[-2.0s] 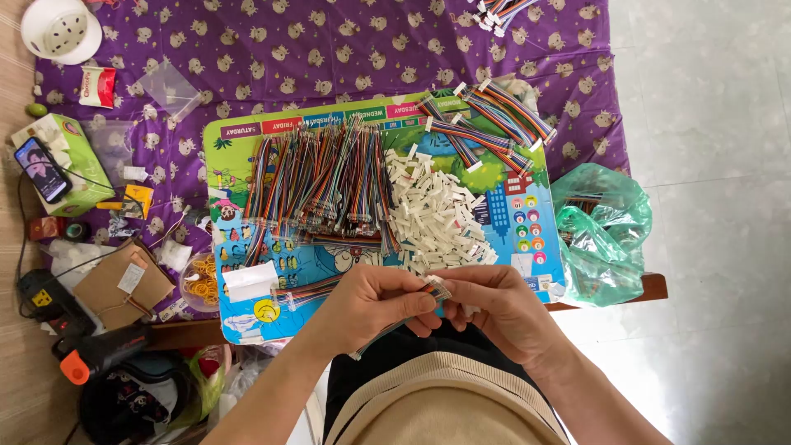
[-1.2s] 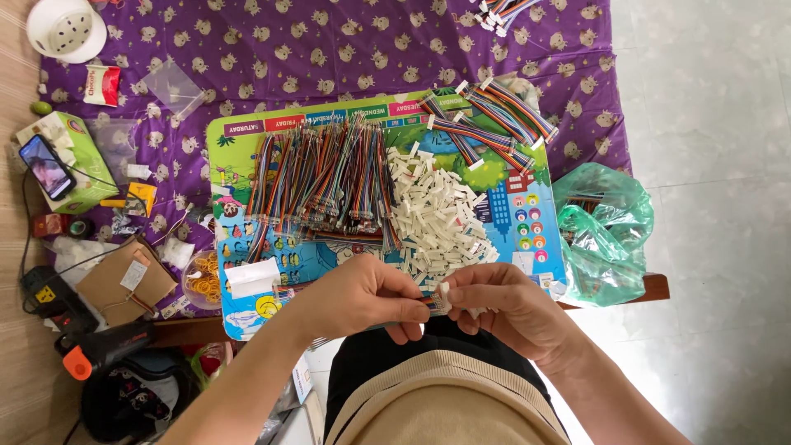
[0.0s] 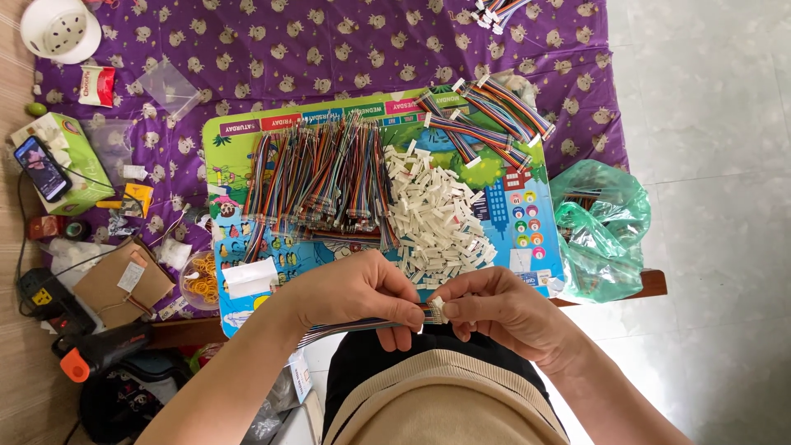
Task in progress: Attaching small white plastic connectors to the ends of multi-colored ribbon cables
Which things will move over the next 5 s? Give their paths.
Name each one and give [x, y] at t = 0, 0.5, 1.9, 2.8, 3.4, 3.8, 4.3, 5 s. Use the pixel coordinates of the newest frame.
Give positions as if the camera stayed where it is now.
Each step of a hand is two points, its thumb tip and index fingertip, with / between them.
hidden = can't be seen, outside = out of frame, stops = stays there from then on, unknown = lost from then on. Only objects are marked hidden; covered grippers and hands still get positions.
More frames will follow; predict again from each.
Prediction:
multi-colored ribbon cable: [365, 324] [363, 318] [363, 327] [408, 290] [343, 291] [298, 307] stops
multi-colored ribbon cable: hidden hidden hidden hidden hidden hidden [350, 216] [387, 226]
small white plastic connector: [439, 309] [438, 307] [430, 301] [434, 288] [369, 270] [359, 269] hidden hidden
left hand: [422, 322]/[427, 326] [423, 317]/[418, 329] [423, 313]/[413, 327] [428, 295]/[410, 317] [365, 277]/[361, 295] [293, 204]/[290, 208] [350, 234]/[357, 271] [415, 266]/[424, 291]
right hand: [445, 313]/[432, 297] [442, 307]/[437, 304] [430, 306]/[430, 307] [436, 290]/[435, 284] [423, 273]/[419, 276] [425, 250]/[412, 258] [358, 230]/[342, 239] [413, 280]/[431, 306]

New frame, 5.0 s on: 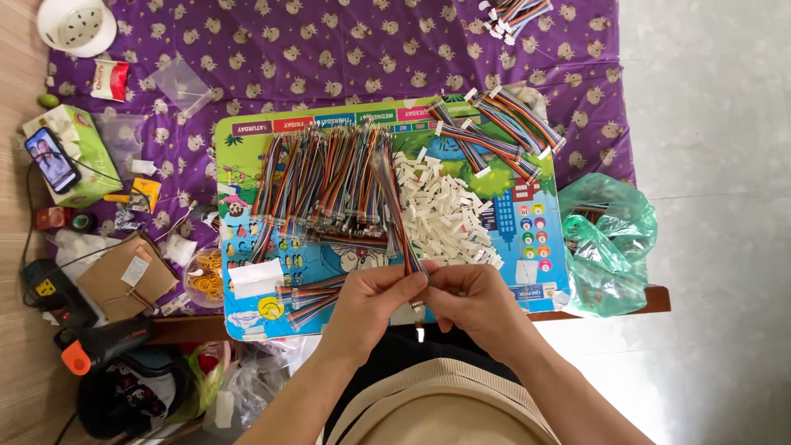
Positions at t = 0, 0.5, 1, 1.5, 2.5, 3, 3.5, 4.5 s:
multi-colored ribbon cable: [400, 235] [387, 265] [398, 333] [392, 325] [395, 325] [367, 330] [363, 334] [361, 337]
small white plastic connector: hidden hidden hidden hidden [447, 305] [443, 310] [437, 315] [435, 318]
left hand: [429, 277]/[436, 302] [372, 219]/[389, 216] [448, 279]/[453, 291] [441, 287]/[444, 293] [441, 319]/[449, 325] [430, 321]/[426, 334] [425, 329]/[421, 337] [423, 333]/[419, 344]
right hand: [424, 290]/[442, 317] [426, 324]/[432, 347] [429, 255]/[422, 256] [448, 254]/[431, 262] [444, 297]/[427, 288] [448, 309]/[438, 297] [443, 316]/[433, 302] [442, 320]/[431, 305]

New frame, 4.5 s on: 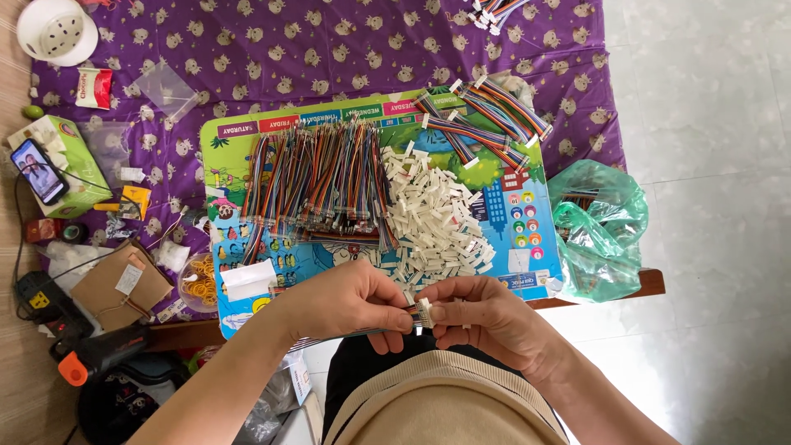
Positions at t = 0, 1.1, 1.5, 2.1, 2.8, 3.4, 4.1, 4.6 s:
multi-colored ribbon cable: [351, 334] [349, 344] [350, 342] [352, 352] [358, 364] [361, 349] [354, 339] [311, 309]
small white plastic connector: [425, 311] [424, 322] [421, 313] [426, 318] [421, 333] [423, 319] [412, 305] [366, 278]
left hand: [413, 326]/[410, 338] [411, 334]/[414, 341] [412, 329]/[412, 336] [416, 329]/[416, 342] [407, 335]/[404, 361] [416, 321]/[399, 346] [405, 310]/[398, 339] [329, 217]/[308, 210]
right hand: [432, 313]/[421, 298] [430, 323]/[420, 311] [426, 318]/[423, 308] [428, 321]/[425, 312] [420, 335]/[420, 330] [424, 323]/[421, 318] [415, 311]/[412, 299] [442, 264]/[433, 264]

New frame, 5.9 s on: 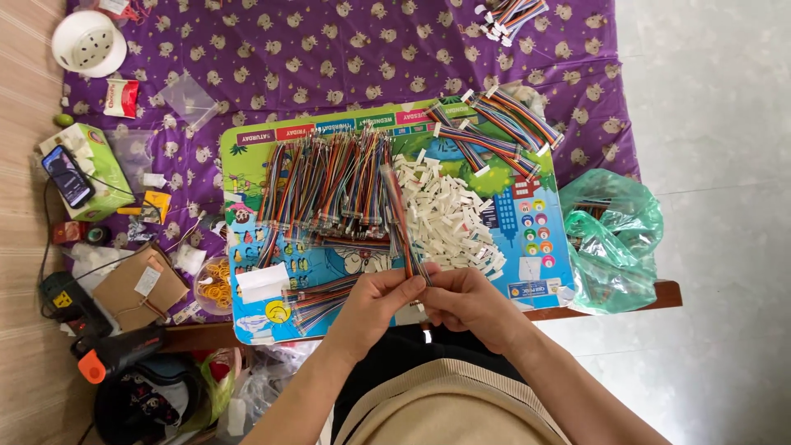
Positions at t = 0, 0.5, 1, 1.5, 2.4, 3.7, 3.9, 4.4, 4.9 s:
multi-colored ribbon cable: [400, 235] [400, 258] [427, 312] [425, 324] [415, 319] [401, 307] [389, 300] [398, 332] [401, 336]
small white plastic connector: hidden hidden hidden hidden hidden hidden hidden [449, 289] [461, 299]
left hand: [426, 278]/[435, 269] [394, 224]/[405, 219] [452, 279]/[464, 279] [453, 293]/[464, 292] [443, 286]/[450, 288] [443, 259]/[453, 272] [417, 252]/[426, 260] [443, 302]/[449, 308] [458, 312]/[465, 318]
right hand: [418, 296]/[422, 306] [423, 315]/[415, 332] [461, 225]/[466, 291] [443, 245]/[443, 277] [463, 238]/[431, 259] [442, 238]/[430, 245] [453, 270]/[438, 242] [451, 295]/[437, 269] [465, 305]/[451, 297]

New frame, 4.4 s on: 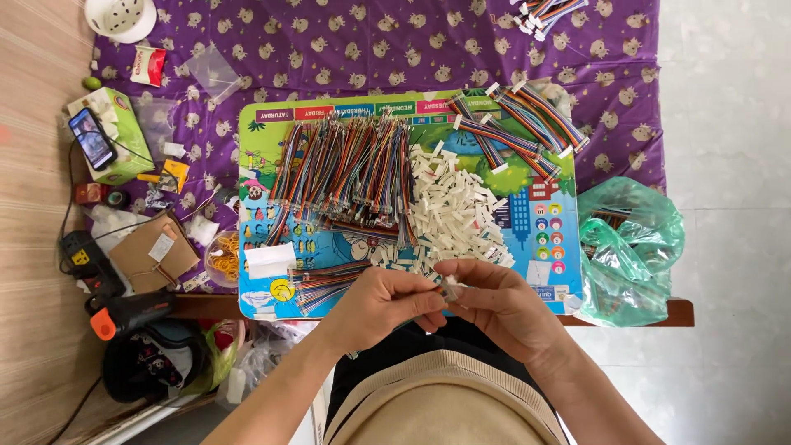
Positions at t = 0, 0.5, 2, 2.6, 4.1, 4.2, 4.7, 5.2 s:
multi-colored ribbon cable: [394, 326] [396, 327] [401, 301] [405, 298] [399, 285] [386, 288] [327, 271] [327, 271]
multi-colored ribbon cable: hidden hidden hidden hidden hidden hidden [345, 170] [393, 207]
small white plastic connector: [450, 288] [462, 300] [460, 302] [456, 298] [445, 281] [433, 286] [391, 271] hidden
left hand: [442, 301]/[447, 308] [456, 314]/[463, 320] [445, 310]/[446, 318] [445, 308]/[443, 317] [441, 287]/[426, 298] [425, 290]/[415, 299] [347, 206]/[330, 203] [381, 236]/[380, 263]
right hand: [452, 295]/[441, 267] [465, 306]/[451, 297] [468, 307]/[456, 292] [459, 301]/[453, 290] [444, 283]/[442, 276] [438, 290]/[438, 282] [464, 259]/[454, 257] [415, 230]/[395, 249]

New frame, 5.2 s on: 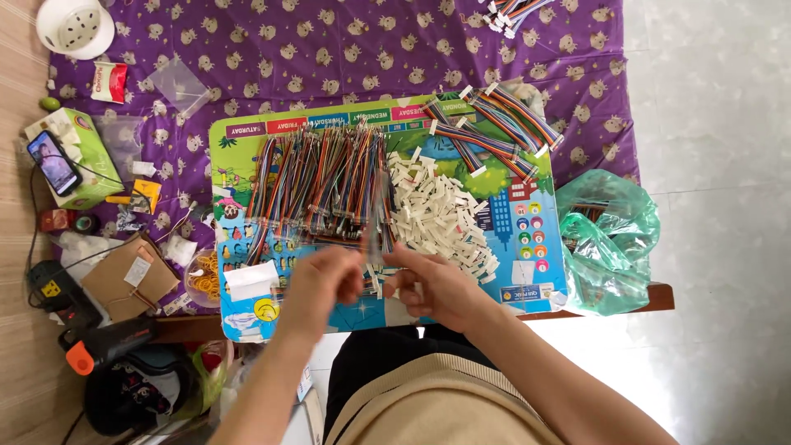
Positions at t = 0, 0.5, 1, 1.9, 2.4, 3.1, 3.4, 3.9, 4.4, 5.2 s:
multi-colored ribbon cable: [372, 222] [407, 240] [387, 245] [393, 255] [416, 320] [413, 328] [412, 330] [402, 339] [385, 323] [389, 347]
left hand: [361, 253]/[362, 281] [425, 283]/[428, 259] [421, 270]/[427, 271] [394, 233]/[408, 240] [449, 281]/[457, 274] [446, 293]/[459, 282] [444, 296]/[457, 287] [439, 296]/[450, 294] [427, 279]/[436, 283] [438, 345]/[441, 349]
right hand: [396, 244]/[377, 263] [406, 292]/[400, 287] [414, 306]/[410, 309] [422, 319]/[419, 332] [455, 241]/[427, 255] [441, 263]/[428, 267] [439, 269]/[431, 272] [438, 269]/[426, 275] [435, 255]/[430, 254] [433, 321]/[423, 287]

